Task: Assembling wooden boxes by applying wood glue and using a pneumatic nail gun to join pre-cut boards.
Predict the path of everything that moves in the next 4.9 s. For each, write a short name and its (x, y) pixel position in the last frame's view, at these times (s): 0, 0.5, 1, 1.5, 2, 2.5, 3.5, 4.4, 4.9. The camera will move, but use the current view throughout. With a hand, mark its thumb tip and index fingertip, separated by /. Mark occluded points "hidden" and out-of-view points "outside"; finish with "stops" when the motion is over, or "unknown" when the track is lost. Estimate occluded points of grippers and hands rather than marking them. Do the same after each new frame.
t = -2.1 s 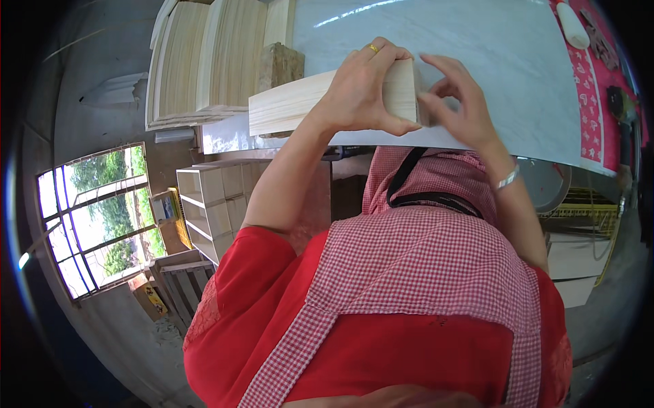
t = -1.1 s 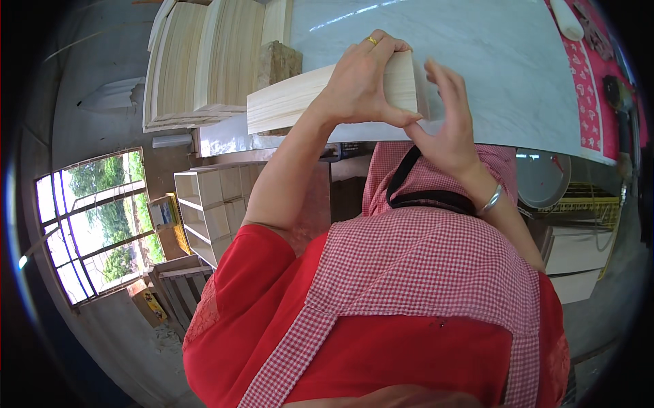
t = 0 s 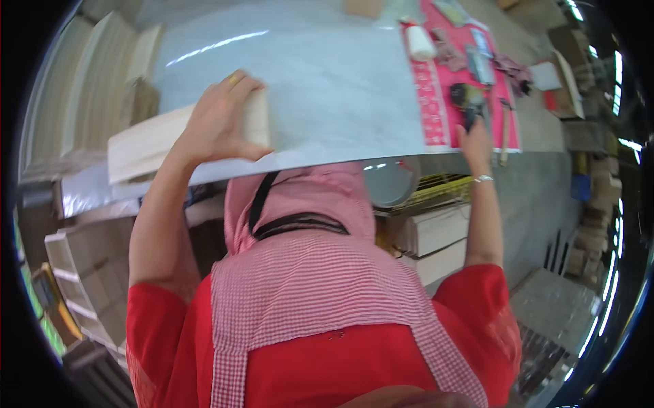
long wooden board: (189, 135) (191, 129) (190, 124) (195, 124) (198, 120) (197, 121) (186, 123) (284, 63) (250, 64)
small square wooden end piece: (274, 120) (272, 134) (270, 148) (267, 150) (279, 145) (280, 145) hidden outside outside
pneumatic nail gun: (470, 106) (469, 97) (353, 116) (334, 111) (337, 69) (316, 54) (459, 92) (457, 117) (457, 117)
left hand: (261, 146)/(259, 87) (277, 139)/(273, 82) (277, 144)/(269, 85) (275, 142)/(267, 87) (288, 139)/(266, 89) (288, 141)/(267, 92) (237, 106)/(219, 81) (272, 58)/(266, 33) (204, 40)/(211, 29)
right hand: (461, 126)/(478, 119) (464, 120)/(471, 125) (379, 143)/(375, 104) (361, 134)/(357, 100) (361, 99)/(360, 62) (341, 72)/(341, 49) (467, 114)/(472, 89) (380, 61)/(398, 10) (389, 0)/outside

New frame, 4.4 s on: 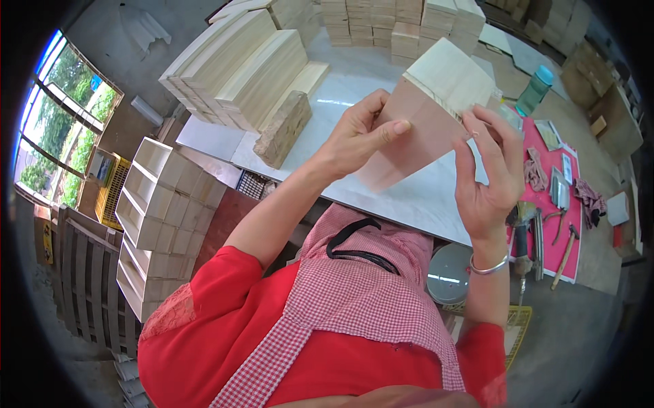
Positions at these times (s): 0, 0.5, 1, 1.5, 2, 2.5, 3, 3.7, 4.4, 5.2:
long wooden board: (409, 133) (388, 125) (355, 171) (352, 187) (348, 183) (357, 164) stops
small square wooden end piece: (448, 78) (368, 47) hidden hidden hidden hidden hidden hidden hidden hidden
small square wooden end piece: hidden hidden (482, 110) (493, 134) (448, 215) (423, 194) (420, 190) stops
left hand: (404, 125)/(404, 110) (367, 96)/(371, 91) (306, 151)/(319, 146) (361, 229)/(365, 229) (406, 229)/(421, 191) (414, 207)/(431, 161) (412, 201)/(429, 160) (410, 202)/(429, 162) stops
right hand: (459, 143)/(469, 113) (478, 109)/(490, 107) (477, 110)/(504, 115) (474, 131)/(510, 136) (440, 219)/(446, 215) (409, 203)/(428, 178) (408, 206)/(427, 179) (406, 206)/(429, 178) (423, 207)/(437, 177) (426, 170)/(414, 173)

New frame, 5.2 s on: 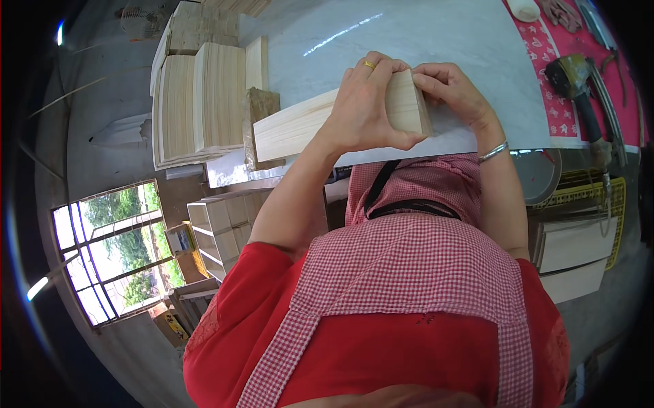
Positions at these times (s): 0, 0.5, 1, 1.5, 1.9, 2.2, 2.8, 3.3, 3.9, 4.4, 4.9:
long wooden board: (333, 117) (332, 116) (333, 116) (330, 120) (329, 122) (334, 124) (333, 123) (337, 123) (346, 101) (349, 96) (343, 103)
small square wooden end piece: (422, 104) (423, 103) (421, 99) (423, 105) (420, 105) (422, 110) (424, 111) (429, 104) (433, 124) (436, 123) (425, 128)
pneumatic nail gun: (578, 92) (578, 92) (578, 92) (578, 92) (578, 92) (578, 92) (578, 92) (573, 88) (581, 68) (427, 136) (406, 137)
right hand: (413, 78)/(406, 87) (420, 90)/(408, 76) (423, 128)/(411, 72) (430, 139)/(425, 78) (484, 130)/(476, 96) (561, 7)/(563, 6) (561, 19)/(561, 16) (588, 73)/(597, 82) (595, 98)/(602, 83) (535, 135)/(528, 80) (521, 129)/(511, 79)

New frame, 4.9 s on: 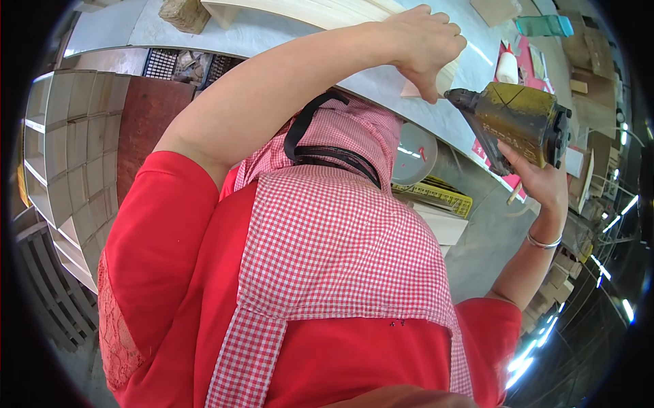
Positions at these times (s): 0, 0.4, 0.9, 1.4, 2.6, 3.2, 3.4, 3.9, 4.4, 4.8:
long wooden board: (337, 10) (337, 13) (332, 9) (332, 12) (350, 61) (381, 60) (386, 68) (387, 72) (388, 68) (385, 66)
small square wooden end piece: (221, 14) (220, 17) (219, 14) (220, 14) (259, 11) (298, 3) (302, 1) stops
small square wooden end piece: (411, 89) (409, 94) (408, 94) (407, 95) (450, 98) (465, 102) (476, 106) stops
pneumatic nail gun: (516, 122) (523, 112) (524, 78) (526, 83) hidden (513, 141) stops
white glue bottle with red nozzle: (507, 67) (507, 67) hidden hidden (509, 70) (503, 65) (408, 44) (375, 29) (386, 3) outside
left hand: (432, 92)/(447, 45) (427, 93)/(442, 45) (425, 98)/(430, 45) (429, 99)/(432, 45) (385, 96)/(396, 57) (408, 96)/(418, 60) (390, 87)/(387, 50) (393, 86)/(391, 47) stops
right hand: (502, 145)/(512, 117) (509, 133)/(516, 108) (513, 99)/(517, 81) (512, 94)/(517, 105) (495, 59)/(506, 69) (521, 79)/(514, 69) (417, 57)/(443, 34) (373, 47)/(416, 10) (384, 15)/outside outside

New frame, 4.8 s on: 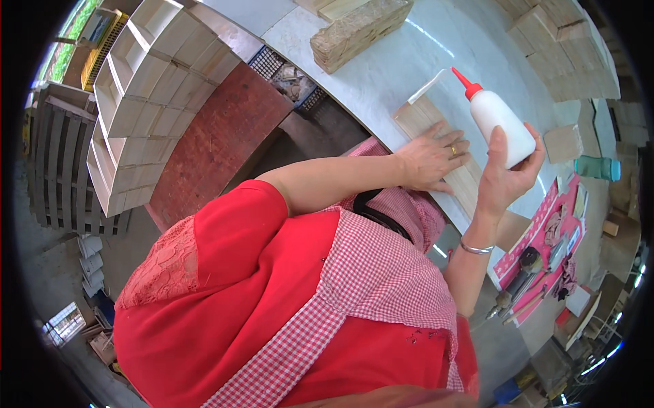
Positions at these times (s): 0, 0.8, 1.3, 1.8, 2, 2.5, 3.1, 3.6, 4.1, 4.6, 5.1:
long wooden board: (456, 171) (442, 133) (442, 132) (444, 132) (445, 132) (450, 148) stops
small square wooden end piece: (421, 94) (387, 51) (386, 51) (388, 51) (391, 49) (405, 66) (405, 66) (405, 66) (405, 66) (405, 66) hidden
small square wooden end piece: (512, 231) (498, 187) (498, 187) (499, 187) (500, 187) (503, 207) stops
white glue bottle with red nozzle: (499, 124) (532, 266) (544, 245) (544, 248) (551, 259) (551, 202) stops
long wooden board: hidden hidden hidden hidden hidden outside outside outside (530, 75) (550, 129) (528, 99)
left hand: (451, 192)/(468, 155) (425, 142)/(441, 103) (420, 142)/(439, 103) (423, 144)/(440, 104) (423, 142)/(442, 103) (441, 144)/(454, 105) (401, 7)/outside outside (528, 45)/(534, 49) (518, 130)/(539, 129) (519, 229)/(555, 189)
right hand: (498, 127)/(526, 125) (532, 272)/(545, 262) (540, 245)/(556, 244) (542, 247)/(556, 244) (549, 258)/(557, 256) (549, 201)/(553, 215) (547, 240)/(551, 241) (549, 230)/(551, 228) (573, 206)/(564, 205) (555, 216)/(569, 209) (539, 209)/(556, 201)

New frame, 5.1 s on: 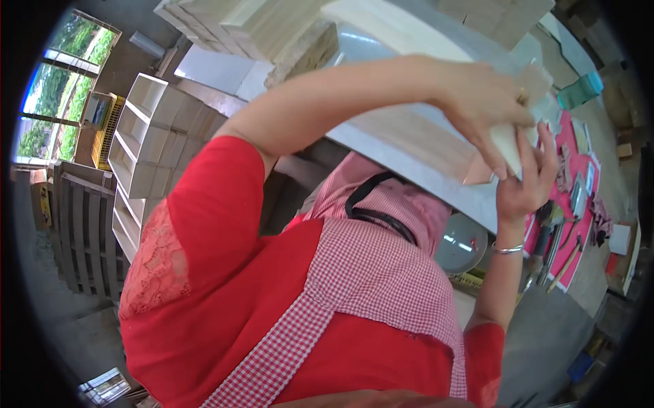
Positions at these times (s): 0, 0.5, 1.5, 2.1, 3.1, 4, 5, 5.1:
small square wooden end piece: (478, 169) (478, 169) (468, 156) (468, 156) hidden (481, 156) (479, 157) hidden
long wooden board: (439, 51) (410, 50) (389, 103) (390, 105) (391, 108) stops
left hand: (495, 172)/(519, 120) (473, 141)/(497, 96) (450, 168)/(475, 124) (447, 168)/(474, 125) (443, 168)/(469, 124) (441, 169)/(467, 125) (444, 169)/(471, 125) (446, 168)/(472, 122)
right hand: (511, 146)/(522, 128) (506, 180)/(537, 152) (439, 178)/(468, 134) (437, 178)/(466, 135) (444, 198)/(485, 147) (555, 175)/(562, 168) (566, 173)/(567, 174) (553, 170)/(554, 168)

